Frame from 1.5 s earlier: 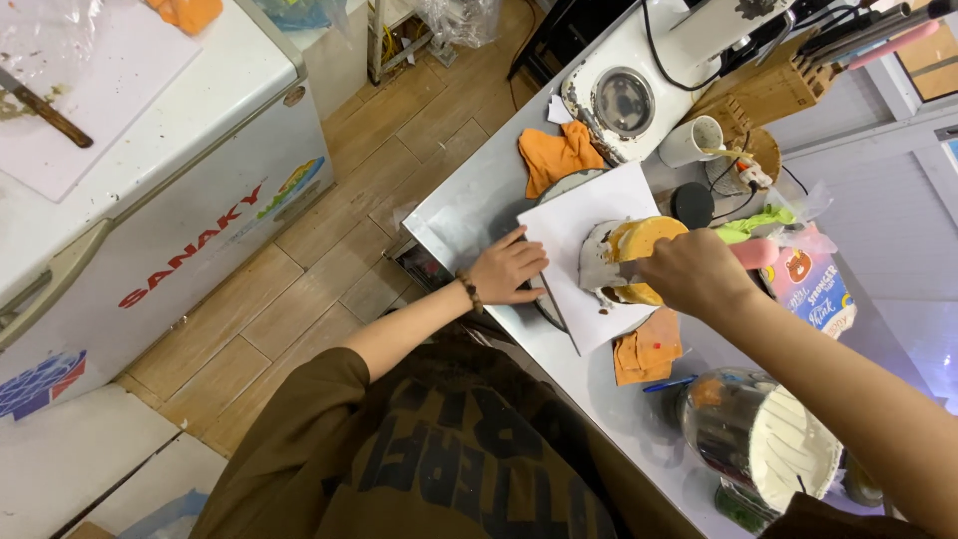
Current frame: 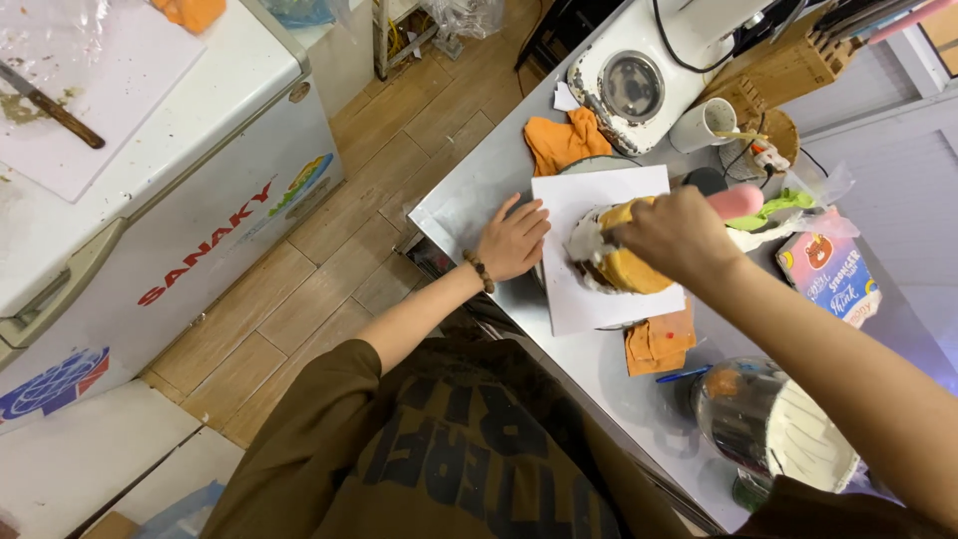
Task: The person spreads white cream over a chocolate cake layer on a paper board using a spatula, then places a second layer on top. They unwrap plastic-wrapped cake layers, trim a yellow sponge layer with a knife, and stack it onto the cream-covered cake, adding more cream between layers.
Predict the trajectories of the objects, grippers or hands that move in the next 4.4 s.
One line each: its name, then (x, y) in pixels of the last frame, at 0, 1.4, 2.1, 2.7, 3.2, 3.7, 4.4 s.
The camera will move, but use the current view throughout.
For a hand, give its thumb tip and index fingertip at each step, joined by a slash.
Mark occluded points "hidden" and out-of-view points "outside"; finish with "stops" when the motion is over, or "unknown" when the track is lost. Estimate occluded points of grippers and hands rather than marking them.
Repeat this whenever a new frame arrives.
pink-handled icing spatula: (677, 222) (692, 205) (708, 260) (717, 267) (694, 317) (676, 414) (668, 296)
round layer cake with yellow sponge top: (621, 247) (633, 216) (650, 238) (652, 252) (636, 256) (610, 249) (610, 249)
square white cake board: (606, 250) (603, 229) (618, 243) (619, 248) (612, 253) (587, 262) (587, 262)
round metal cake turntable: (596, 240) (600, 241) (605, 247) (605, 241) (613, 230) (600, 244) (600, 244)
left hand: (541, 242)/(547, 227) (569, 320)/(567, 282) (576, 261)/(564, 221) (574, 284)/(569, 240) (572, 203)/(588, 188) (584, 224)/(602, 185) (599, 263)/(616, 201)
right hand: (645, 240)/(644, 240) (665, 214)/(667, 221) (681, 261)/(672, 263) (685, 269)/(668, 272) (673, 322)/(676, 325) (700, 475)/(705, 437) (615, 324)/(643, 310)

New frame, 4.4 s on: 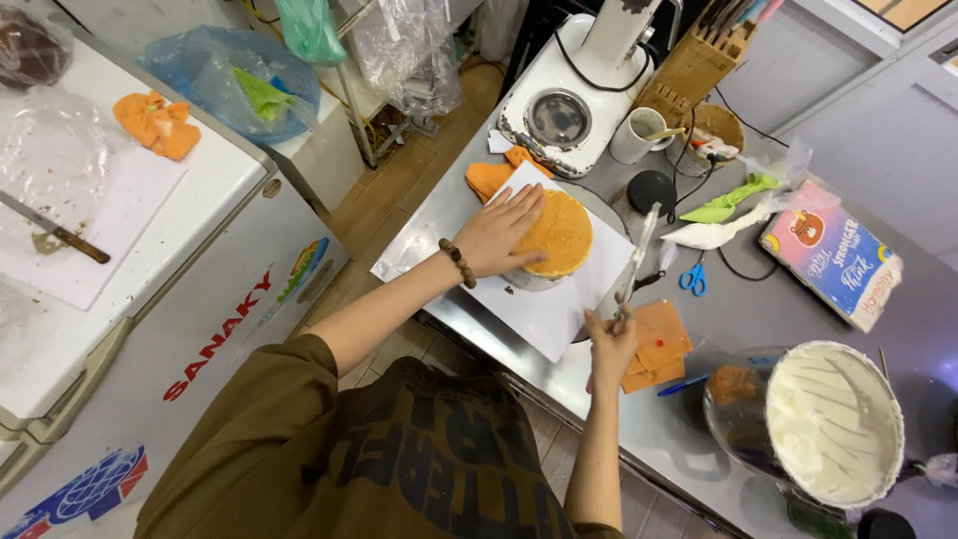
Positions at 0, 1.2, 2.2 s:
pink-handled icing spatula: (632, 275) (624, 297) (622, 302)
left hand: (541, 255)/(541, 197) (557, 229)/(562, 201) (509, 208)/(509, 186)

